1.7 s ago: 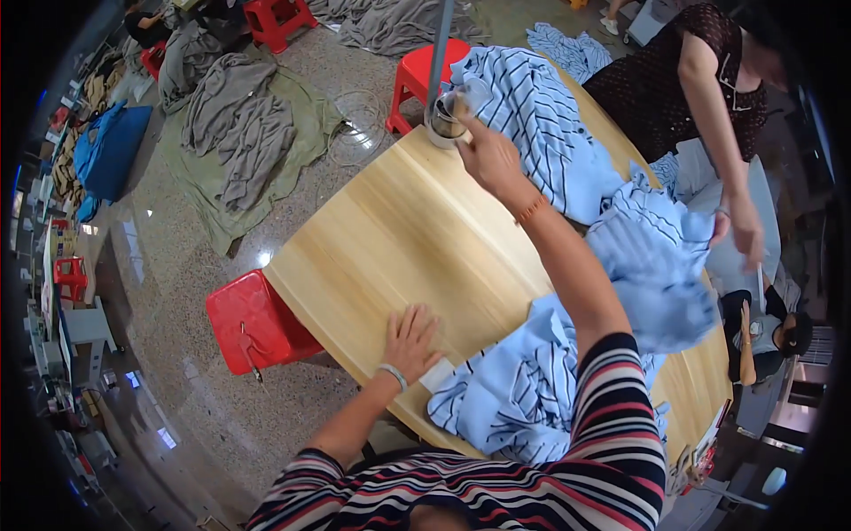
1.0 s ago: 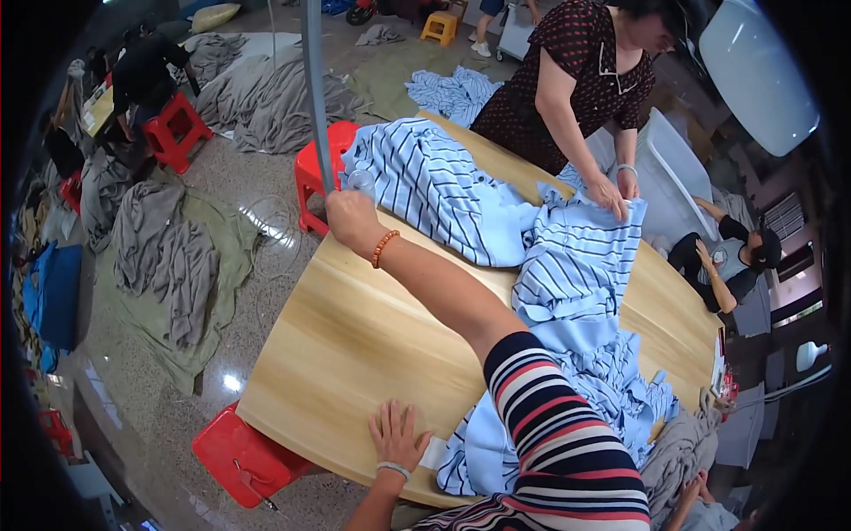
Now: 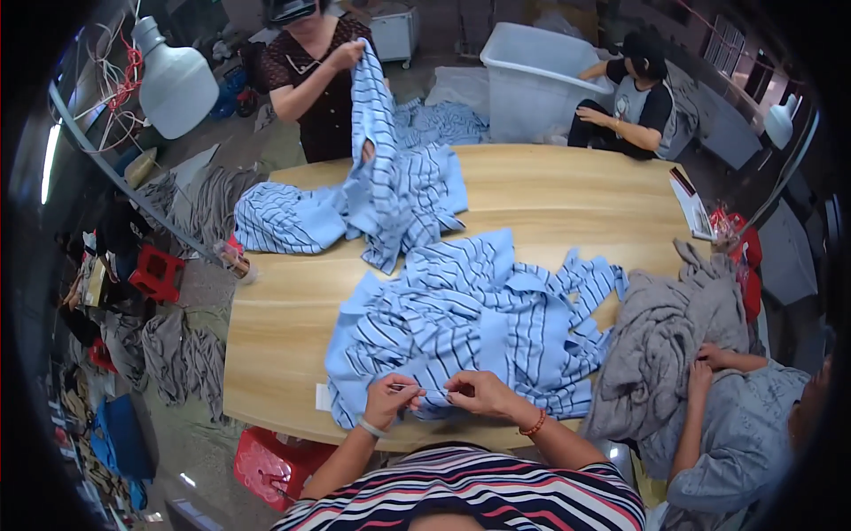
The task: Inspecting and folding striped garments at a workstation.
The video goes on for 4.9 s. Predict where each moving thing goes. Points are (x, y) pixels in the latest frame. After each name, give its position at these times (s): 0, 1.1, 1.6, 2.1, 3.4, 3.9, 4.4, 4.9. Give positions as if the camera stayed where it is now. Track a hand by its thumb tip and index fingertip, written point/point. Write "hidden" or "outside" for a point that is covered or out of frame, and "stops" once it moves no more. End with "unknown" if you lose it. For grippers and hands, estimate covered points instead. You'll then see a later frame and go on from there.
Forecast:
small metal thread snips: (445, 390) (454, 381) hidden hidden hidden hidden (432, 385) (400, 381)
left hand: (413, 386)/(414, 385) (405, 362)/(403, 361) (414, 362)/(413, 358) (406, 365)/(404, 362) (393, 371)/(394, 369) (393, 383)/(394, 387) (372, 380)/(374, 375) (374, 377)/(378, 372)
right hand: (450, 394)/(446, 385) (460, 385)/(456, 366) (439, 376)/(446, 373) (425, 371)/(428, 363) (407, 378)/(413, 380) (433, 365)/(445, 365) (438, 386)/(442, 381) (400, 387)/(406, 385)

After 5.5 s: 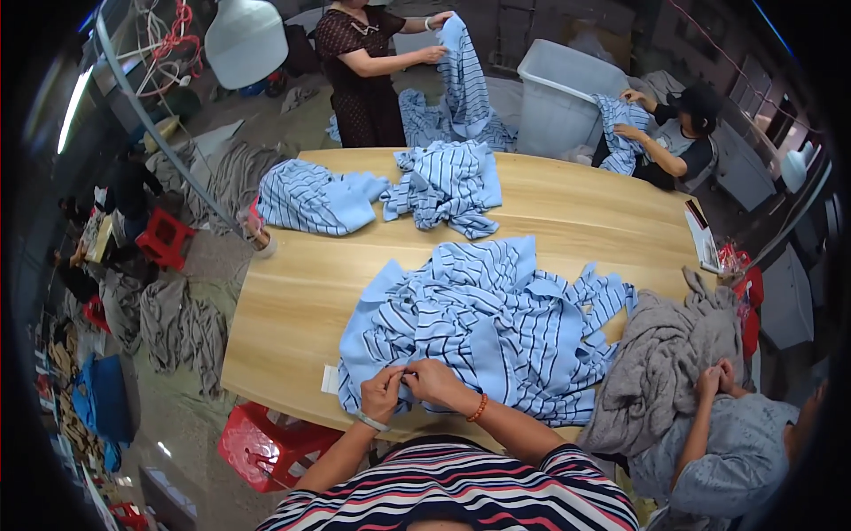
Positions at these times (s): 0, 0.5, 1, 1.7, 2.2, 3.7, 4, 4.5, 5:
small metal thread snips: (456, 361) (484, 351) (439, 384) (433, 385) hidden (429, 379) (429, 377) stops
light blue striped polo shirt: (423, 354) (436, 372) (433, 371) (431, 372) (440, 354) (427, 367) (413, 364) (399, 377) (393, 384)
left hand: (398, 376)/(402, 369) (391, 367)/(394, 371) (401, 367)/(407, 366) (407, 373)/(412, 370) (416, 380)/(418, 373) (401, 370)/(406, 365) (404, 376)/(411, 365) (413, 380)/(411, 367) (383, 367)/(387, 370)
right hand: (407, 375)/(410, 374) (481, 357)/(483, 357) (444, 390)/(444, 381) (439, 393)/(445, 388) (429, 389)/(432, 389) (434, 387)/(437, 382) (433, 381)/(439, 379) (417, 376)/(421, 378) (437, 374)/(444, 375)

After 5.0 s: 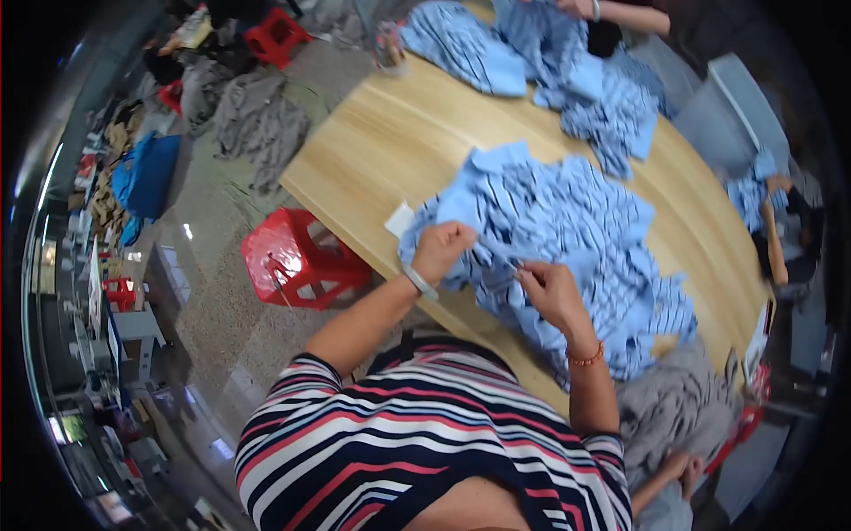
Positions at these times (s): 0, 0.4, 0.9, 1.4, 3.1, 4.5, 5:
small metal thread snips: (515, 267) (505, 265) (477, 258) hidden hidden hidden hidden
light blue striped polo shirt: (495, 259) (501, 254) (510, 255) (490, 281) (493, 342) stops
light blue striped polo shirt: hidden hidden hidden (547, 225) (587, 275) (586, 276) (571, 274)
left hand: (471, 236)/(472, 241) (469, 228)/(477, 230) (466, 250)/(476, 242) (433, 296)/(432, 295) (627, 200)/(631, 199) (539, 276)/(553, 258) (509, 284)/(514, 272)
right hand: (523, 275)/(525, 280) (511, 280)/(513, 272) (480, 269)/(484, 267) (540, 295)/(553, 277) (664, 320)/(659, 309) (652, 306)/(656, 302) (598, 308)/(612, 306)

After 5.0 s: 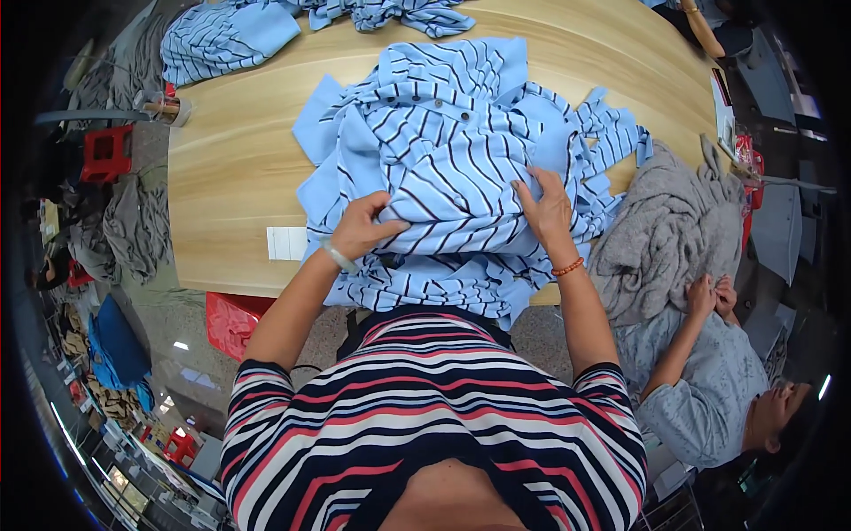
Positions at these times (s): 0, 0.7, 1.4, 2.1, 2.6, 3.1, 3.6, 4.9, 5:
small metal thread snips: hidden hidden (476, 169) (461, 169) (512, 208) (424, 179) (425, 177) (396, 211) (392, 210)
light blue striped polo shirt: (455, 179) (455, 197) (459, 201) (454, 207) (447, 202) (428, 211) (422, 208) (401, 214) (399, 216)
left hand: (401, 230)/(400, 211) (403, 218)/(395, 205) (447, 159)/(445, 156) (436, 185)/(437, 182) (401, 178)/(402, 175) (404, 176)/(406, 171) (388, 189)/(388, 185) (372, 205)/(373, 201) (367, 204)/(369, 199)
right hand: (517, 184)/(532, 171) (519, 187)/(531, 175) (482, 182)/(486, 175) (466, 177)/(466, 167) (521, 219)/(519, 202) (430, 190)/(431, 176) (430, 187)/(429, 175) (406, 223)/(404, 205) (400, 222)/(398, 204)

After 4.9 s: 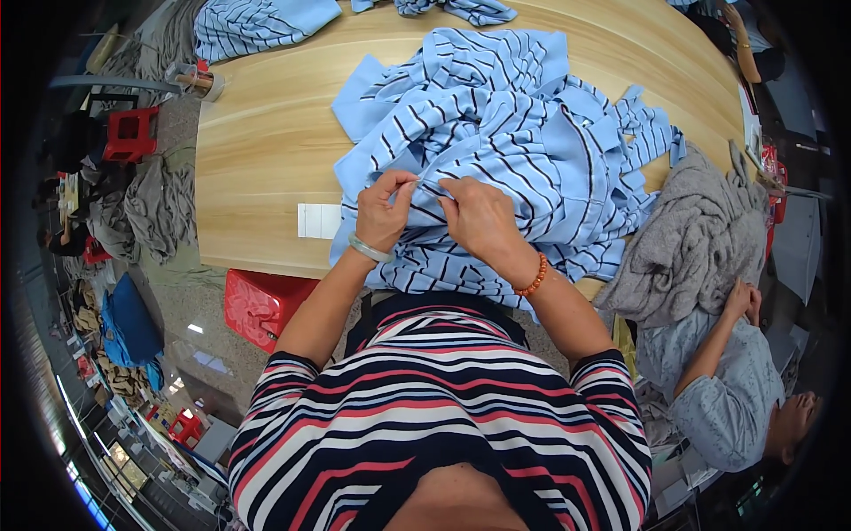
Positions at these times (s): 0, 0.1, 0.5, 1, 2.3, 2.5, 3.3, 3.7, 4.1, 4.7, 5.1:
small metal thread snips: (437, 191) (434, 190) (427, 191) (506, 218) (401, 192) (405, 194) (458, 242) (413, 212) (399, 212) hidden hidden
light blue striped polo shirt: (445, 192) (444, 195) (452, 195) (436, 211) (345, 223) (386, 232) (403, 218) (381, 229) (383, 221) (462, 230) (461, 234)
light blue striped polo shirt: hidden hidden hidden hidden hidden hidden hidden hidden hidden (466, 129) (494, 155)
left hand: (412, 185)/(414, 181) (408, 183)/(409, 179) (411, 198)/(413, 190) (387, 195)/(387, 192) (392, 201)/(370, 170) (392, 193)/(387, 167) (373, 192)/(372, 192) (378, 200)/(380, 195) (379, 211)/(379, 206) (399, 302)/(398, 304) (421, 152)/(419, 130)
right hand: (447, 204)/(445, 186) (442, 202)/(440, 184) (435, 196)/(434, 180) (514, 229)/(511, 215) (413, 198)/(407, 181) (419, 205)/(413, 186) (470, 254)/(468, 235) (422, 223)/(424, 205) (409, 224)/(407, 207) (514, 166)/(522, 138) (549, 235)/(556, 223)

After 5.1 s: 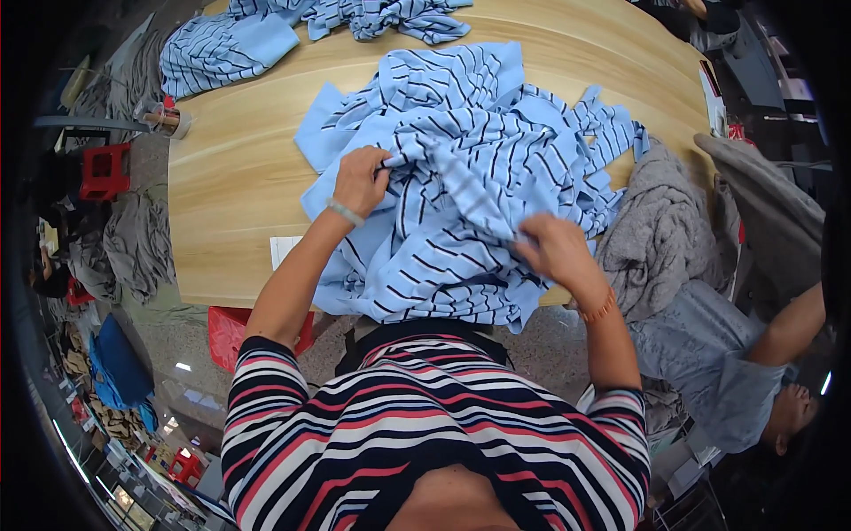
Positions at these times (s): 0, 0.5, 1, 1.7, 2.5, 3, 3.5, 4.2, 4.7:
small metal thread snips: hidden hidden hidden hidden (484, 170) (468, 164) (478, 190) (449, 184) (436, 186)
light blue striped polo shirt: (459, 173) (444, 172) (430, 157) (456, 202) (458, 195) (459, 194) (454, 215) (443, 217) (439, 219)
left hand: (388, 175)/(384, 153) (354, 228)/(355, 233) (350, 131)/(342, 123) (338, 272)/(347, 230) (456, 156)/(453, 151) (447, 160)/(449, 154) (439, 178)/(435, 178) (422, 174)/(422, 173) (422, 181)/(421, 180)
right hand: (520, 247)/(526, 234) (551, 217)/(560, 204) (507, 159)/(509, 143) (548, 288)/(549, 275) (490, 182)/(493, 170) (472, 174)/(477, 170) (487, 199)/(488, 188) (455, 193)/(461, 191) (441, 195)/(446, 194)

